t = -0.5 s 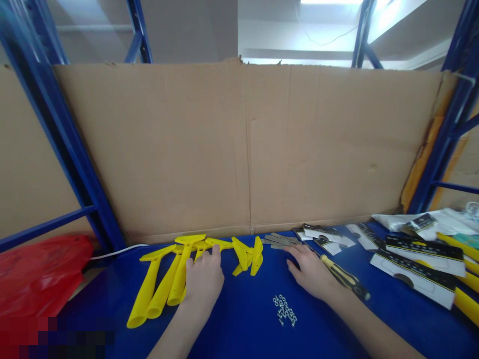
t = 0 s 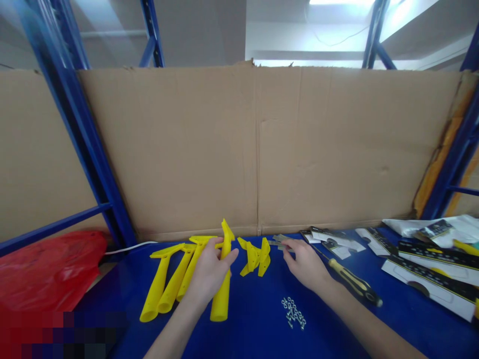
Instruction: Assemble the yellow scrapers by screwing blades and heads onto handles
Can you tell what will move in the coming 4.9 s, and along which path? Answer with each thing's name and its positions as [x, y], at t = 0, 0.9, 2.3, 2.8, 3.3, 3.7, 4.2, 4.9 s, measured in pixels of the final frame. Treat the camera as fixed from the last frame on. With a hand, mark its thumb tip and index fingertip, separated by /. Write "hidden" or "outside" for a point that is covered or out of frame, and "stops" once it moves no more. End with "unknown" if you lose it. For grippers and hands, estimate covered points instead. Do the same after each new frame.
yellow scraper handle: [223, 275] [230, 285] [250, 305] [255, 306] [262, 311] [266, 309] [271, 309] [272, 312]
metal scraper blade: hidden [275, 239] [289, 247] [283, 243] [267, 257] [266, 256] [269, 258] [266, 262]
left hand: [234, 249]/[225, 241] [234, 249]/[241, 253] [253, 260]/[255, 262] [261, 264]/[257, 260] [272, 268]/[262, 262] [276, 273]/[265, 261] [265, 258]/[266, 263] [258, 256]/[262, 262]
right hand: [285, 249]/[279, 245] [276, 239]/[278, 238] [289, 246]/[287, 245] [290, 249]/[282, 244] [285, 258]/[270, 257] [276, 260]/[270, 249] [276, 260]/[271, 255] [274, 258]/[276, 263]

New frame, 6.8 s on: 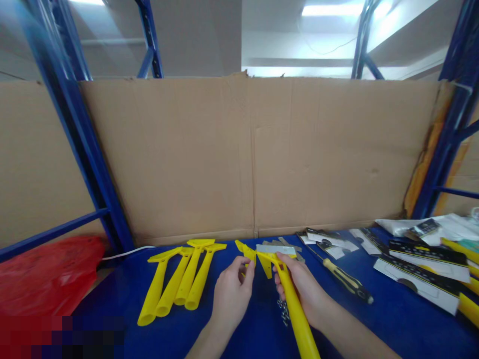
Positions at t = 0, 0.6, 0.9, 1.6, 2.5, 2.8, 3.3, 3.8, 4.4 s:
yellow scraper handle: [293, 303] [296, 298] [295, 299] [295, 297] [295, 301] [295, 301] [289, 301] [285, 300] [282, 301]
yellow scraper head plate: [249, 255] [250, 253] [249, 257] [246, 252] [235, 264] [242, 265] [236, 249] [246, 245] [267, 256]
left hand: [254, 262]/[254, 266] [250, 272]/[254, 263] [244, 266]/[247, 273] [243, 260]/[243, 263] [238, 247]/[237, 247] [255, 268]/[250, 269] [233, 245]/[235, 253] [241, 246]/[240, 236] [260, 251]/[258, 252]
right hand: [277, 252]/[274, 268] [281, 248]/[278, 261] [280, 249]/[277, 263] [276, 261]/[276, 263] [275, 264]/[273, 265] [274, 264]/[273, 265] [274, 273]/[273, 264] [268, 278]/[267, 266] [268, 284]/[264, 272]

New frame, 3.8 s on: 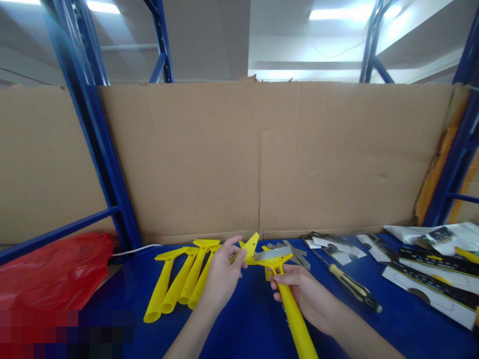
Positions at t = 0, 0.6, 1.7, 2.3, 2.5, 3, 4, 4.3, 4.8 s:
yellow scraper head plate: [251, 246] [273, 259] [274, 258] [275, 260] [274, 260] [278, 258] [283, 255] stops
left hand: [246, 247]/[245, 238] [265, 253]/[263, 254] [268, 251]/[268, 254] [267, 254]/[266, 254] [266, 254]/[265, 254] [266, 257]/[265, 254] [261, 262]/[264, 274] [278, 302]/[282, 304] [278, 310]/[282, 310]
right hand: [274, 280]/[272, 268] [274, 286]/[269, 274] [273, 285]/[268, 272] [273, 287]/[268, 272] [273, 287]/[270, 272] [274, 262]/[272, 270] [281, 260]/[280, 264] stops

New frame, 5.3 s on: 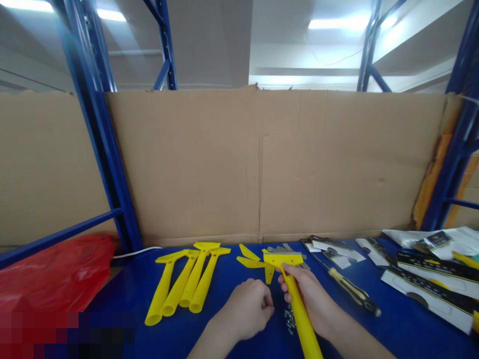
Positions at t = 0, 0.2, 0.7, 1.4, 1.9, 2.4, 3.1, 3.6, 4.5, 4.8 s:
yellow scraper handle: [298, 305] [297, 305] [295, 306] [292, 307] [292, 306] [293, 306] [296, 307] [277, 272] [253, 229] [245, 230]
metal scraper blade: hidden hidden hidden [278, 257] [278, 257] [278, 257] [278, 257] hidden hidden [266, 262]
left hand: [269, 310]/[275, 318] [264, 297]/[270, 305] [260, 263]/[263, 270] [262, 261]/[265, 267] [263, 262]/[263, 264] [262, 271]/[268, 263] [259, 268]/[268, 264] [260, 273]/[270, 266] [262, 264]/[263, 268] [263, 265]/[261, 265]
right hand: [282, 264]/[279, 269] [282, 264]/[279, 268] [278, 267]/[276, 273] [274, 271]/[274, 275] [275, 270]/[275, 275] [275, 269]/[275, 273] [277, 267]/[272, 276] unknown

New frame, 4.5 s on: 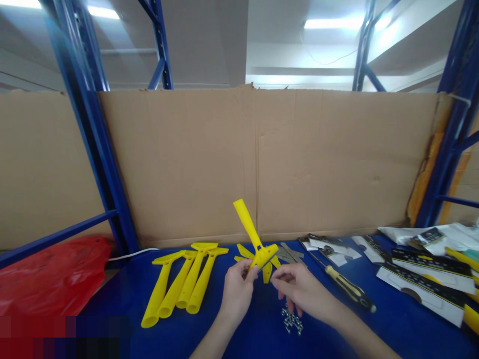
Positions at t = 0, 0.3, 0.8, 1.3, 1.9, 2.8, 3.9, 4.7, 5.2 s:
yellow scraper handle: [250, 229] [242, 230] [238, 231] [242, 232] [255, 233] [258, 233] [249, 235] [239, 231] [235, 230]
metal scraper blade: hidden [263, 261] [262, 260] [266, 261] hidden hidden [273, 268] [263, 257] [259, 254]
small metal screw: hidden hidden [283, 310] [273, 285] [268, 275] [270, 276] hidden hidden hidden
yellow and black screwdriver: [346, 285] [346, 285] [346, 285] [346, 285] [346, 285] [346, 285] [346, 285] [338, 284] [303, 273]
left hand: [259, 264]/[260, 267] [261, 264]/[259, 265] [260, 264]/[258, 263] [266, 269]/[262, 267] [279, 276]/[275, 277] [279, 276]/[277, 279] [276, 273]/[269, 272] [262, 265]/[259, 263] [259, 262]/[254, 262]
right hand: [272, 281]/[270, 286] [288, 306]/[282, 307] [286, 308]/[285, 315] [273, 285]/[273, 293] [269, 274]/[269, 284] [273, 273]/[271, 282] [291, 250]/[287, 256] [345, 286]/[330, 273] [308, 275]/[295, 267]

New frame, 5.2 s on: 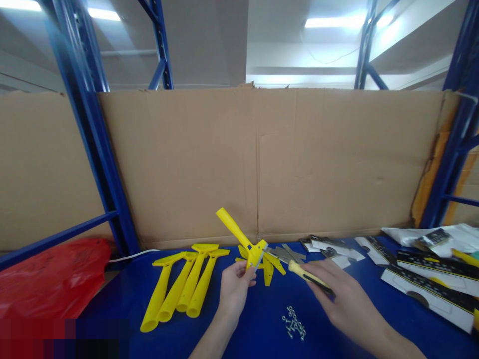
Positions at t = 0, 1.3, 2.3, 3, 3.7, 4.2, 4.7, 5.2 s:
yellow scraper handle: [237, 231] [248, 231] stops
yellow and black screwdriver: [306, 276] [301, 286] [297, 282] [298, 281] [298, 277] [298, 280] [299, 282] [300, 283]
right hand: [311, 278]/[298, 269] [305, 279]/[298, 266] [302, 271]/[300, 271] [305, 272]/[303, 260] [305, 273]/[304, 257] [306, 270]/[303, 262] [307, 267]/[302, 261] [307, 266]/[306, 263]

